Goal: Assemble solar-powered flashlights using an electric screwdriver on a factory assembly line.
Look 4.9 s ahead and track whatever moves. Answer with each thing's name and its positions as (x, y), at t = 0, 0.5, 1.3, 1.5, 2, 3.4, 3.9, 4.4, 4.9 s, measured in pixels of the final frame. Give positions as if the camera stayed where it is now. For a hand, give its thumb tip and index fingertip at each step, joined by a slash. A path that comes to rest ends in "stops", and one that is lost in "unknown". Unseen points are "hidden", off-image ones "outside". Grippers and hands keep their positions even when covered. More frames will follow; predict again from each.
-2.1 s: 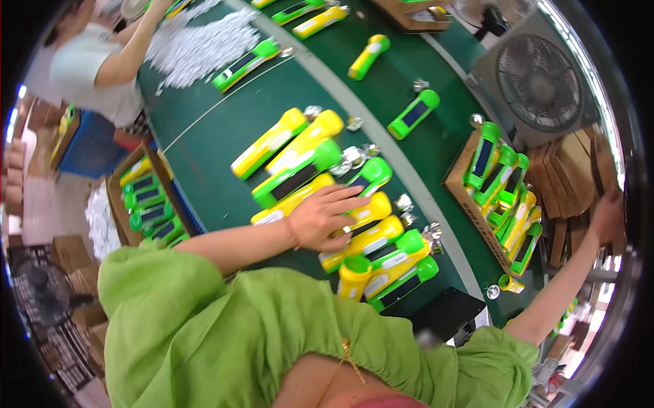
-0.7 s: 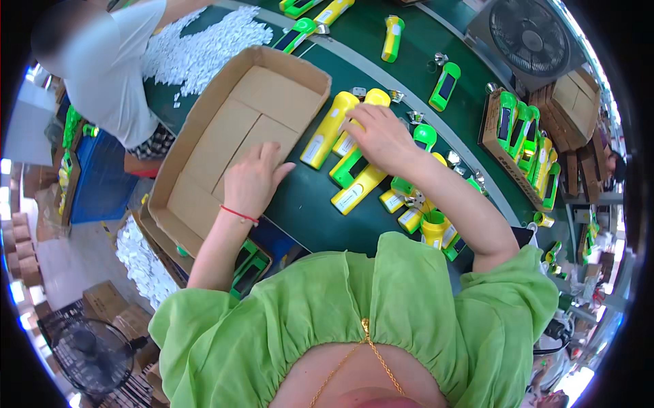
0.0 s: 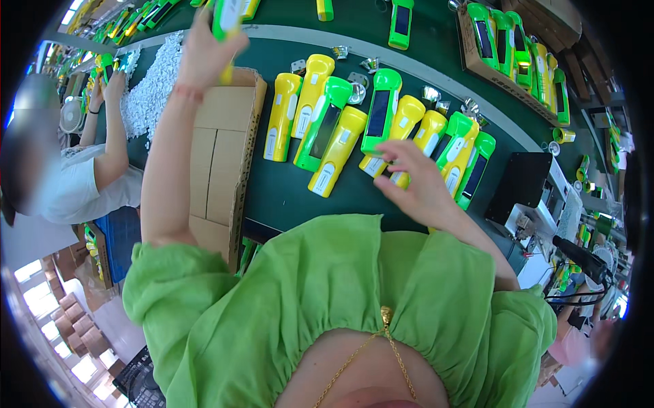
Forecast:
green and yellow solar flashlight: (228, 22) (268, 102) (261, 94) (263, 84) (293, 82) (192, 233) (182, 218) stops
bunch of yellow and green flashlights: (315, 122) (315, 122) (308, 113) (309, 109) (331, 106) (205, 197) (196, 182) stops
left hand: (244, 45)/(224, 23) (290, 109)/(274, 102) (278, 96)/(278, 89) (275, 87)/(280, 82) (314, 78)/(326, 76) (198, 231)/(189, 224) (170, 218)/(157, 219) (338, 198)/(336, 178) (339, 201)/(338, 180)
right hand: (380, 180)/(381, 149) (351, 132)/(386, 91) (302, 154)/(312, 143) (301, 131)/(316, 133) (321, 102)/(331, 90) (219, 208)/(205, 166) (254, 178)/(245, 156) outside outside

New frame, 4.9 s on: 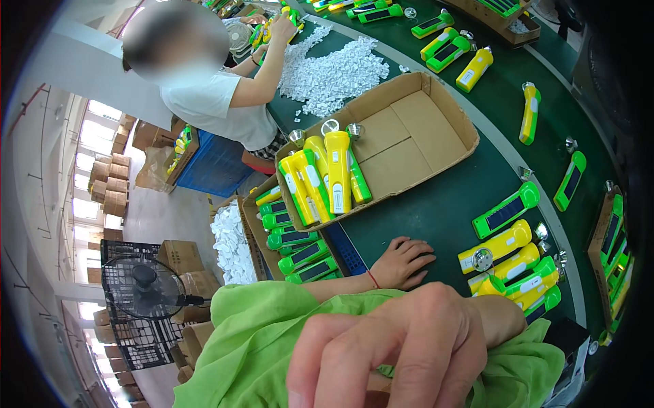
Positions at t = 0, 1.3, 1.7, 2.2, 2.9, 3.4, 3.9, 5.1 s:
green and yellow solar flashlight: (570, 181) (573, 189) (569, 153) (558, 126) (584, 152) (568, 333) (482, 345) (520, 261)
green and yellow solar flashlight: (529, 114) (529, 114) (529, 114) (517, 110) (546, 170) (548, 335) (475, 326) (480, 278)
bunch of yellow and green flashlights: (501, 260) (501, 260) (501, 260) (501, 260) (501, 260) (496, 274) (499, 264) (492, 251)
left hand: (424, 274)/(435, 258) (419, 275)/(429, 258) (428, 281)/(438, 265) (428, 277)/(438, 262) (422, 275)/(430, 263) (470, 274)/(480, 243) (464, 330)/(482, 287) (500, 271)/(509, 247)
right hand: outside (569, 177)/(588, 165) (566, 139)/(570, 134) (535, 128)/(556, 127) (581, 155)/(578, 153) (574, 339)/(576, 303) (453, 354)/(491, 323) (513, 256)/(522, 242)

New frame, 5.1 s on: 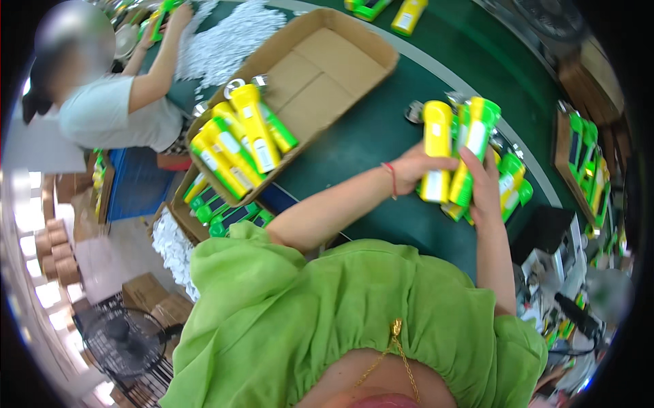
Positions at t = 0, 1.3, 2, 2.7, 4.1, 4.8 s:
bunch of yellow and green flashlights: (439, 153) (315, 70) stops
bunch of green and yellow flashlights: (509, 184) (509, 184) (472, 165) (464, 141) (291, 64) (328, 45)
green and yellow solar flashlight: (409, 15) (409, 15) (430, 13) (443, 121) (284, 80) hidden
left hand: (457, 167)/(455, 145) (402, 128)/(392, 77) (437, 48)/(418, 13) (445, 129)/(441, 109) (309, 77)/(273, 64) (415, 69)/(398, 20)
right hand: (465, 149)/(467, 136) (487, 216)/(511, 204) (477, 175)/(491, 168) (472, 154)/(473, 144) (309, 43)/(303, 18) (416, 175)/(427, 148)

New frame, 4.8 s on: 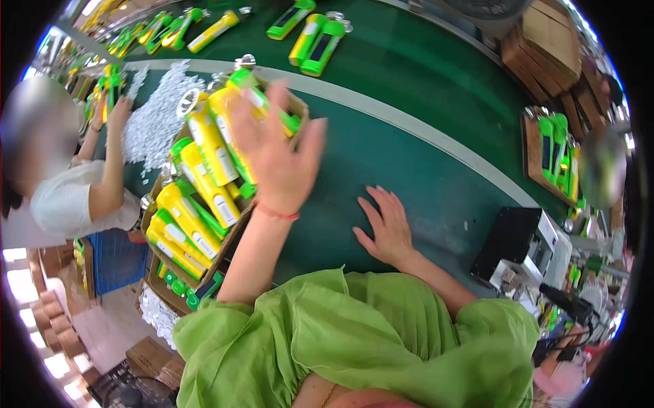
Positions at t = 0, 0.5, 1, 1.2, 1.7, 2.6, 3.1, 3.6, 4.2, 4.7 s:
black electric screwdriver: (567, 304) (567, 304) (567, 304) (567, 304) (569, 317) (559, 320) (547, 319) (534, 316) (529, 322) (546, 341)
green and yellow solar flashlight: (323, 48) (318, 46) (362, 152) (371, 208) (430, 280) (445, 290) (445, 290) (444, 290) (445, 290) (457, 294)
left hand: (322, 128)/(285, 83) (319, 63)/(305, 39) (368, 166)/(372, 149) (367, 218)/(382, 202) (429, 291)/(448, 274) (455, 303)/(464, 285) (456, 303)/(465, 286) (458, 304)/(465, 285) (458, 306)/(466, 288) (465, 310)/(475, 294)
right hand: (358, 225)/(363, 196) (348, 222)/(352, 198) (438, 281)/(448, 274) (546, 296)/(558, 300) (558, 298)/(569, 296) (551, 297)/(572, 285) (544, 300)/(560, 284) (523, 297)/(541, 284) (511, 295)/(526, 290) (549, 320)/(563, 316)

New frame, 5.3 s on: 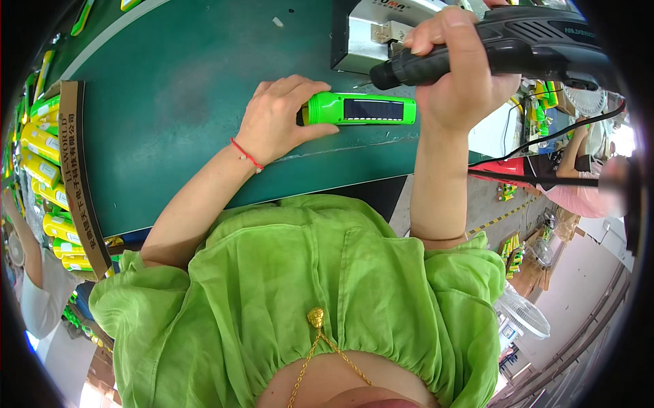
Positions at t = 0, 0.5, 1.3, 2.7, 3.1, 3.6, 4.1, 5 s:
black electric screwdriver: (501, 49) (471, 51) (460, 46) (453, 48) (445, 49) (453, 57) (459, 53) (522, 69)
green and yellow solar flashlight: (358, 109) (352, 108) (351, 109) (339, 115) (339, 115) (339, 115) (349, 108) (378, 105)
left hand: (326, 127)/(324, 89) (334, 128)/(327, 90) (336, 127)/(330, 88) (176, 121)/(146, 91) (83, 168)/(78, 175) (107, 126)/(87, 121) (360, 127)/(351, 84) (331, 122)/(339, 87)
right hand: (454, 14)/outside (415, 28)/outside (366, 35)/(423, 2) (403, 39)/(429, 8) (411, 36)/(433, 9) (424, 40)/(445, 16) (411, 36)/(441, 14) (523, 32)/(549, 20)

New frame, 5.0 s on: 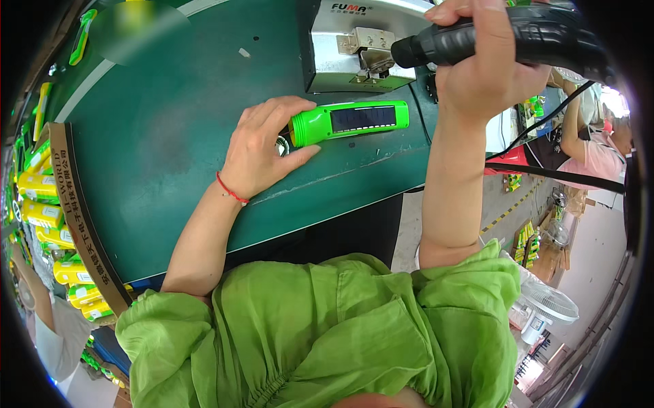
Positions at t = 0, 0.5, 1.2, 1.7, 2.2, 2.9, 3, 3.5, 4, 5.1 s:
black electric screwdriver: (501, 39) (453, 20) (444, 111) (466, 144) (522, 56) (502, 84) (499, 88) (493, 102) (493, 114) (472, 85)
green and yellow solar flashlight: (349, 120) (335, 114) (319, 123) (324, 123) (300, 114) (307, 112) stops
left hand: (309, 148)/(309, 108) (307, 140)/(305, 101) (308, 140)/(306, 98) (311, 145)/(309, 101) (277, 133)/(278, 99) (274, 131)/(276, 97) (274, 130)/(275, 96) (273, 134)/(276, 100) (273, 140)/(277, 95) (331, 121)/(340, 90)
right hand: outside outside (371, 85)/(447, 32) (355, 111)/(431, 65) (486, 13)/(538, 7) (456, 58)/(498, 26) (456, 62)/(501, 31) (448, 69)/(497, 42) (414, 82)/(479, 53) (389, 73)/(435, 46)

